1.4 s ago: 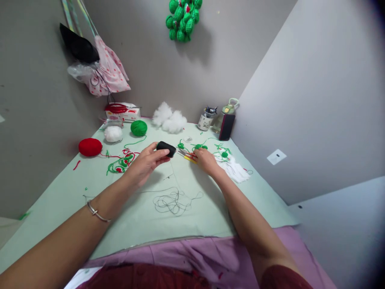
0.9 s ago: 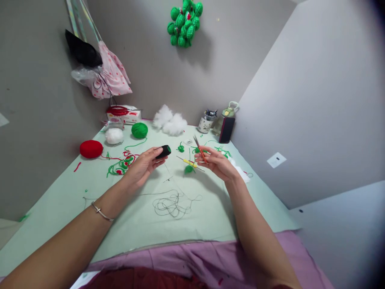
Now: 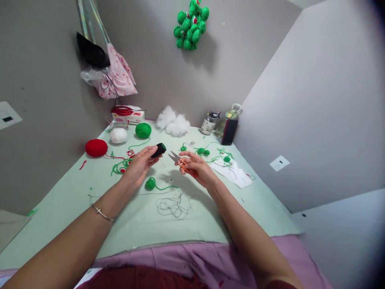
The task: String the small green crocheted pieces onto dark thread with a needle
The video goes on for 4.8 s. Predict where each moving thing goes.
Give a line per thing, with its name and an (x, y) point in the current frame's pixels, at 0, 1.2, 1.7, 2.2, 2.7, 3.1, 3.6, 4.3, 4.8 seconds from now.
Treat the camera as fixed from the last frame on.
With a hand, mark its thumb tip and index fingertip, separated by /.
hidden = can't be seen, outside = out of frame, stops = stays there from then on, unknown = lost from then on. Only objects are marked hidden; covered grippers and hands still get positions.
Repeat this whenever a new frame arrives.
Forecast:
black thread spool: (158, 150) (166, 155) (173, 167) (257, 174) (259, 182) stops
orange thread snips: (180, 162) (169, 171) (181, 159) (264, 174) (214, 174) (198, 193) stops
length of dark thread: (173, 206) (173, 206) (173, 206) (173, 206) (173, 205) (171, 206) (159, 200) (153, 199) (149, 197)
left hand: (159, 147)/(159, 149) (167, 153)/(167, 151) (179, 168)/(176, 160) (158, 185)/(158, 184) (161, 173)/(160, 177) (161, 178)/(160, 182) (109, 176)/(110, 181) (71, 203)/(72, 210) (138, 173)/(137, 180)
right hand: (184, 167)/(181, 157) (169, 172)/(168, 175) (180, 162)/(176, 162) (257, 176)/(262, 172) (212, 176)/(212, 170) (176, 177)/(173, 176) (189, 164)/(184, 163) (101, 194)/(104, 196) (145, 172)/(144, 174)

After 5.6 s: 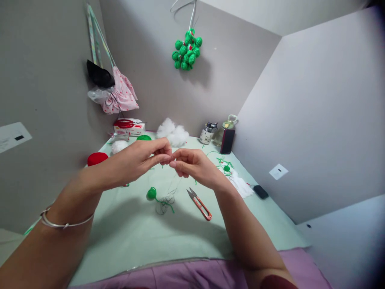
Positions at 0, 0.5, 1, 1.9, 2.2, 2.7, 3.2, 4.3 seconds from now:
thin sewing needle: hidden (174, 154) (176, 157) (174, 154) (173, 154) (174, 152) (174, 153) (182, 147)
left hand: (170, 156)/(165, 164) (161, 156)/(165, 146) (169, 153)/(171, 163) (171, 152)/(168, 155) (169, 152)/(165, 155) (167, 154)/(167, 152) (170, 151)/(167, 153) (177, 148)/(178, 150)
right hand: (169, 164)/(167, 167) (178, 153)/(180, 160) (177, 153)/(180, 160) (173, 155)/(177, 162) (174, 155)/(176, 161) (178, 153)/(179, 158) (177, 154)/(179, 159) (189, 144)/(187, 150)

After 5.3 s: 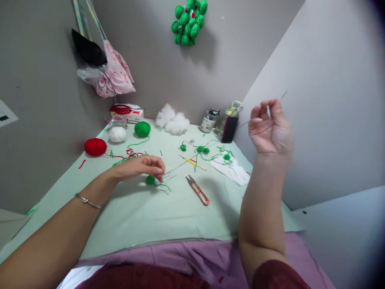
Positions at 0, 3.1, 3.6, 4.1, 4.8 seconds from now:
length of dark thread: (174, 169) (191, 169) (195, 182) (178, 183) (175, 179)
thin sewing needle: (283, 96) hidden hidden hidden (180, 146)
left hand: (164, 172)/(162, 175) (94, 136)/(93, 132) (92, 132)/(91, 130) (121, 124)/(122, 127) (175, 140)/(177, 127)

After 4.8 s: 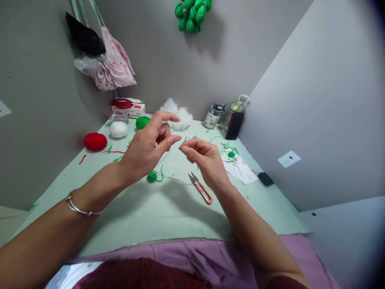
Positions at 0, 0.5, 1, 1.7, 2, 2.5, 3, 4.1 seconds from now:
length of dark thread: (177, 178) (178, 174) (221, 183) (226, 185) stops
thin sewing needle: (183, 143) (185, 144) (180, 154) (175, 165) (175, 161) (176, 159) (174, 159) (177, 162)
left hand: (179, 137)/(180, 122) (184, 141)/(187, 125) (170, 174)/(170, 177) (173, 166)/(172, 167) (175, 157)/(173, 158) (174, 158)/(173, 155) (173, 158)/(171, 160) (180, 164)/(178, 166)
right hand: (182, 146)/(182, 149) (177, 152)/(179, 156) (295, 114)/(273, 123) (176, 163)/(176, 167) (177, 160)/(176, 163) (180, 159)/(180, 164) (182, 158)/(182, 156) (180, 164)/(182, 169)

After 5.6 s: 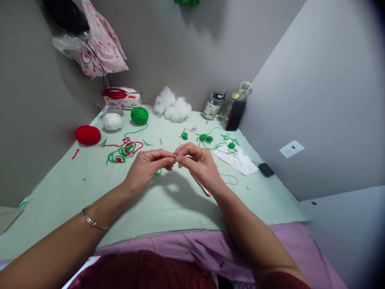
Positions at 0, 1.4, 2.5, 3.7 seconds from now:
length of dark thread: (227, 178) (227, 179) (227, 179) (182, 163)
right hand: (177, 158)/(179, 164) (176, 155)/(176, 160) (173, 158)/(172, 161) (187, 146)/(188, 151)

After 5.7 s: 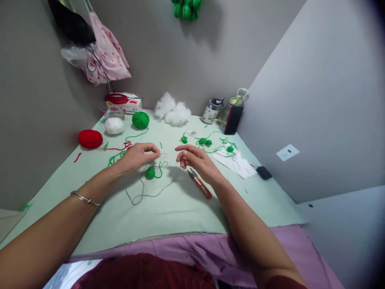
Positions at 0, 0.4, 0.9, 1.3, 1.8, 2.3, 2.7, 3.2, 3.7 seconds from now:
length of dark thread: (150, 191) (163, 184) stops
right hand: (181, 152)/(176, 151) (183, 148)/(185, 143) (174, 158)/(174, 154) (175, 155)/(174, 151) (172, 160)/(170, 160) (172, 157)/(171, 162) (172, 156)/(173, 161) (172, 155)/(173, 161) (170, 159)/(171, 164)

